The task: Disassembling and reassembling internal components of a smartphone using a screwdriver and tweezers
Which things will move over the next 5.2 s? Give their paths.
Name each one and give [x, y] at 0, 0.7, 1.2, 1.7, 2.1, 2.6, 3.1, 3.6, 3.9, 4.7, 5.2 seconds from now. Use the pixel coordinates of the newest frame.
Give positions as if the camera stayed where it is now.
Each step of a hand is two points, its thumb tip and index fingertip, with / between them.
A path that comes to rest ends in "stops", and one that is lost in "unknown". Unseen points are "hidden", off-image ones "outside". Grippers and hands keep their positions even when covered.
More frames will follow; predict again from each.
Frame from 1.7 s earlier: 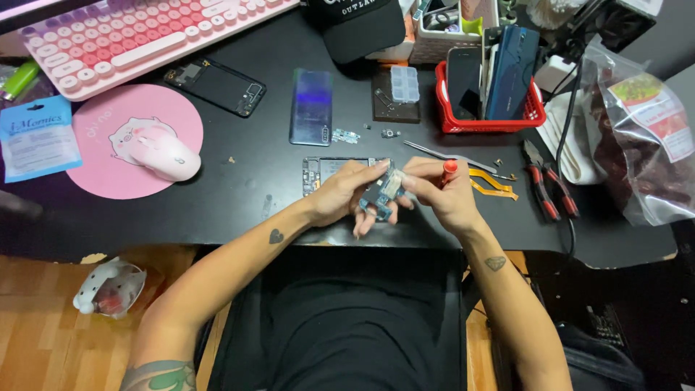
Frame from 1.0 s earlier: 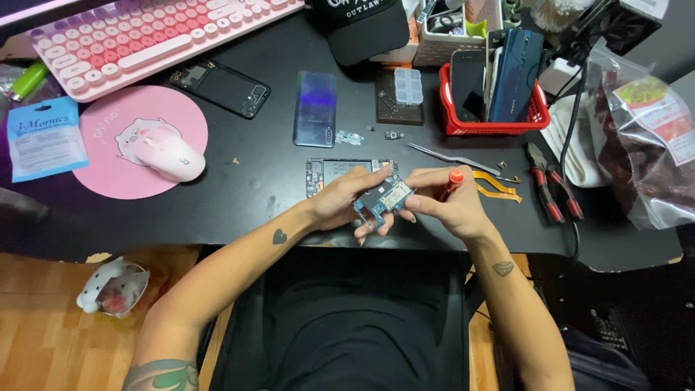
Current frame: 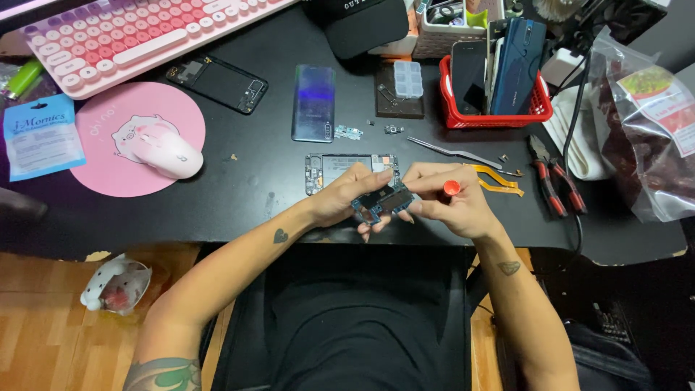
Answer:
blue phone motherboard: [384, 202] [394, 194] [393, 181] [397, 181] [403, 172] [399, 168] stops
red screwdriver: [450, 190] [474, 183] [461, 165] [469, 161] [476, 157] [469, 153] stops
left hand: [394, 169]/[398, 219] [403, 222]/[410, 178] [408, 197]/[401, 158] [409, 200]/[396, 141] [404, 188]/[396, 142] [392, 166]/[397, 138] [387, 163]/[396, 135] [385, 165]/[394, 136] [385, 165]/[394, 137] [372, 161]/[393, 136] [374, 163]/[394, 137]
right hand: [398, 210]/[386, 197] [416, 196]/[411, 183] [411, 176]/[408, 170] [418, 180]/[416, 172] [421, 173]/[422, 165] [417, 170]/[420, 168] stops

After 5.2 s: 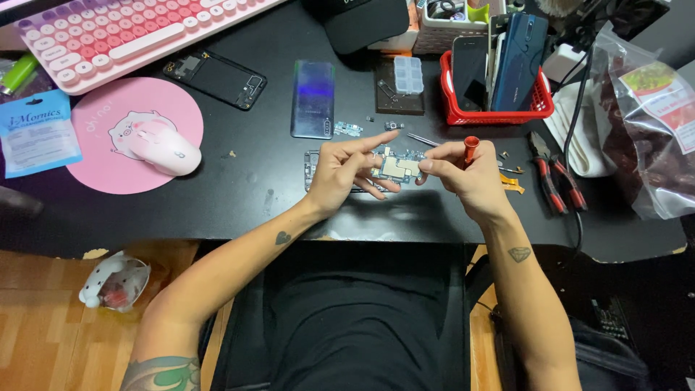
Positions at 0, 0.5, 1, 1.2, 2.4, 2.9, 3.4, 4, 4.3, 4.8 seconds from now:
blue phone motherboard: [399, 165] [400, 166] [403, 170] [404, 172] [415, 174] [400, 180] [397, 178] [397, 174] [397, 176] [397, 182]
red screwdriver: [470, 150] [469, 150] [473, 151] [475, 152] [487, 151] [471, 157] [467, 160] [469, 179] [469, 184] [466, 186]
left hand: [375, 160]/[394, 133] [380, 169]/[399, 134] [383, 171]/[402, 141] [383, 173]/[402, 142] [403, 197]/[416, 148] [407, 198]/[413, 175] [402, 192]/[401, 180] [404, 187]/[407, 175] [406, 193]/[410, 181] [405, 197]/[409, 190]
right hand: [419, 165]/[420, 164] [421, 163]/[419, 164] [427, 166]/[422, 162] [426, 165]/[423, 163] [435, 164]/[431, 147] [415, 158]/[413, 146] [413, 168]/[408, 154] [411, 175]/[408, 173] [411, 181]/[409, 179] [410, 181]/[409, 181]

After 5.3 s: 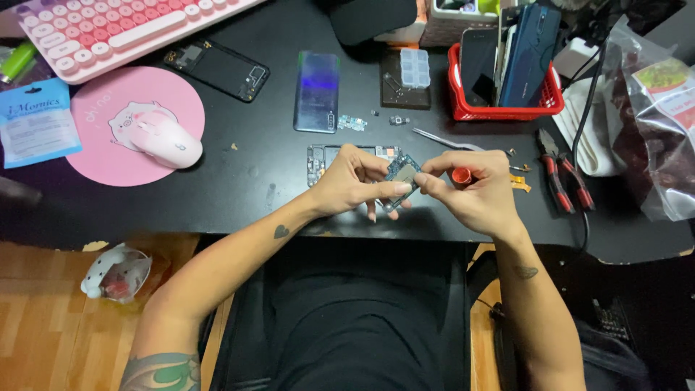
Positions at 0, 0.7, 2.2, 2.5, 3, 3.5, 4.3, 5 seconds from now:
blue phone motherboard: [401, 179] [397, 138] [366, 96] stops
red screwdriver: [460, 176] [454, 163] [421, 154] [446, 154] [456, 150] [475, 143] [462, 173] [476, 171]
opened phone chassis with screen: [323, 161] [323, 161] [369, 181] [377, 195] [406, 182] [408, 170] [402, 182] [405, 187]
left hand: [409, 194]/[410, 191] [384, 150]/[392, 124] [387, 182]/[384, 161] [394, 181]/[409, 159] [417, 171]/[417, 150] [418, 158]/[408, 151] [420, 191]/[432, 127] [438, 190]/[449, 149]
right hand: [415, 174]/[417, 180] [413, 152]/[410, 152] [401, 204]/[394, 142] [418, 182]/[408, 145] [418, 174]/[421, 161] [426, 157]/[430, 143] [423, 158]/[414, 153] [428, 157]/[425, 153]

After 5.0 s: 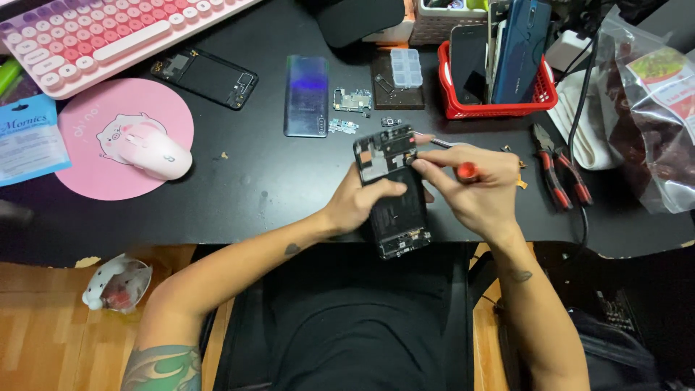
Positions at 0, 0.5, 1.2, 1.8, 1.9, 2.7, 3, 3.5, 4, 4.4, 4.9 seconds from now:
red screwdriver: [466, 173] [497, 162] [491, 163] [484, 159] [483, 158] [479, 157] [478, 157] [480, 157] [484, 157] [473, 157] [469, 156]
left hand: [427, 194]/[438, 151] [433, 186]/[430, 176] [429, 196]/[424, 190] [426, 183]/[411, 182] [424, 182]/[412, 183] [418, 178]/[411, 180] [415, 178]/[408, 179] [419, 179]/[408, 180] [425, 178]/[412, 184] [419, 174]/[405, 186] [415, 172]/[401, 188]
right hand: [418, 160]/[414, 156] [422, 169]/[426, 156] [421, 180]/[430, 141] [420, 178]/[424, 138] [420, 178]/[423, 138] [418, 174]/[421, 136] [417, 176]/[419, 136] [419, 175]/[421, 136] [420, 178]/[422, 137] [418, 175]/[417, 138] [418, 173]/[416, 137]

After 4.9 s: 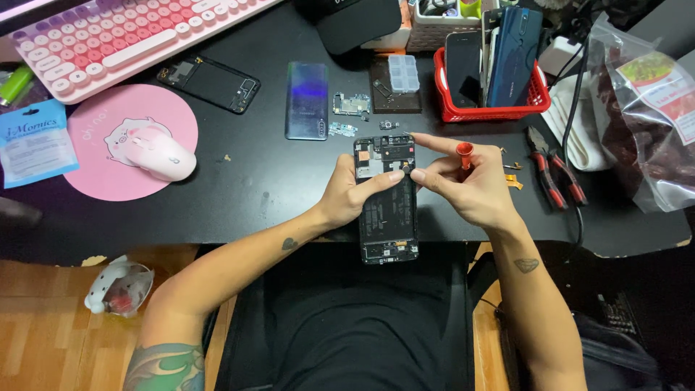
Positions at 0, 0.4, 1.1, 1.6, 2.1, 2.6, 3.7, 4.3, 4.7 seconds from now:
red screwdriver: [465, 156] [462, 155] [461, 156] [462, 155] [444, 186] [391, 237] [375, 247] [378, 246] [391, 247]
opened phone chassis with screen: [387, 200] [386, 199] [385, 197] [384, 194] [362, 152] [340, 148] [350, 136] [357, 144] [364, 149]
left hand: [411, 171]/[399, 186] [414, 172]/[401, 187] [409, 168]/[400, 184] [400, 160]/[397, 170] [360, 111]/[374, 120] [323, 113]/[352, 102] [374, 139]/[380, 132] [368, 129]/[374, 120] [344, 128]/[395, 160]
right hand: [416, 173]/[413, 138] [414, 171]/[412, 136] [413, 171]/[412, 135] [411, 166]/[411, 133] [385, 201]/[384, 167] [355, 210]/[344, 195] [364, 210]/[356, 195] [370, 208]/[362, 194] [359, 210]/[356, 195]

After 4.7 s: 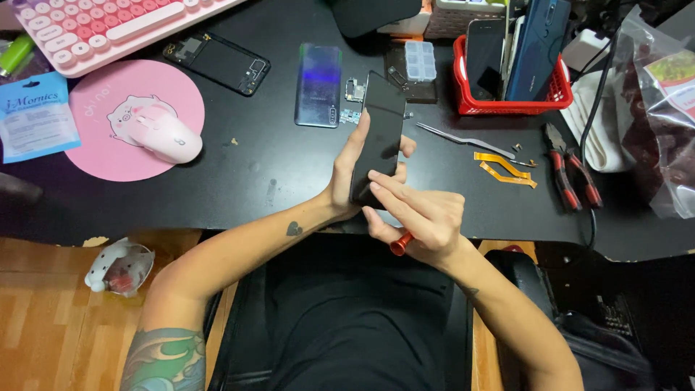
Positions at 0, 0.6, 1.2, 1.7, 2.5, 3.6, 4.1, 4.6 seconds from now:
red screwdriver: [403, 243] [404, 243] [409, 238] [416, 226] [510, 210] [513, 214] [498, 210] [476, 216]
opened phone chassis with screen: [379, 140] [381, 141] [382, 141] [380, 142] [419, 166] [423, 175] [415, 175] [406, 184]
left hand: [360, 117]/[410, 153] [364, 122]/[411, 155] [370, 122]/[406, 154] [374, 126]/[402, 150] [414, 211]/[435, 128] [409, 218]/[438, 138] [419, 224]/[431, 137] [396, 225]/[434, 145]
right hand: [372, 204]/[370, 188] [371, 202]/[371, 191] [370, 201]/[371, 189] [368, 203]/[366, 187] [435, 187]/[436, 155] [442, 184]/[441, 167] [427, 189]/[430, 177] [403, 208]/[404, 188]

